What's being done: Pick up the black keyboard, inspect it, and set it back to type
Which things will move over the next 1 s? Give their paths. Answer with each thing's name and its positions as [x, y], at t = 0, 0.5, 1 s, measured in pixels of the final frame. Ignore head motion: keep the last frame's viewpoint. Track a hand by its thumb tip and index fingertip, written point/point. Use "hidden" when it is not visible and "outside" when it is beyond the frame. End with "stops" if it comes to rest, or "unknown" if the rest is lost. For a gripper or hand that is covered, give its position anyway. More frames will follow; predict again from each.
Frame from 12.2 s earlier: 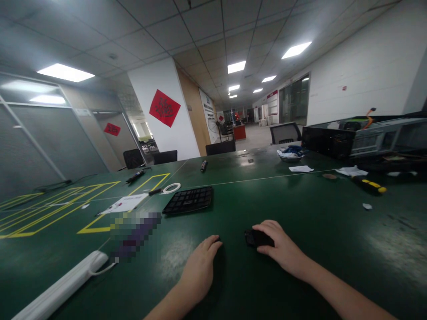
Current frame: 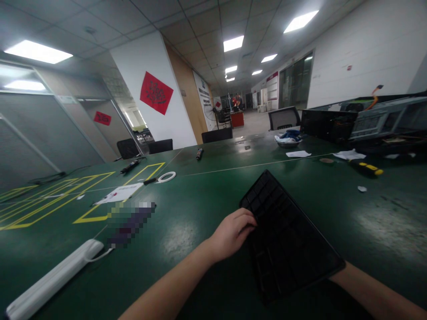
black keyboard: [287, 238] [287, 238] [276, 228]
left hand: [253, 230]/[261, 230] [262, 236]/[253, 213] [254, 229]/[248, 210]

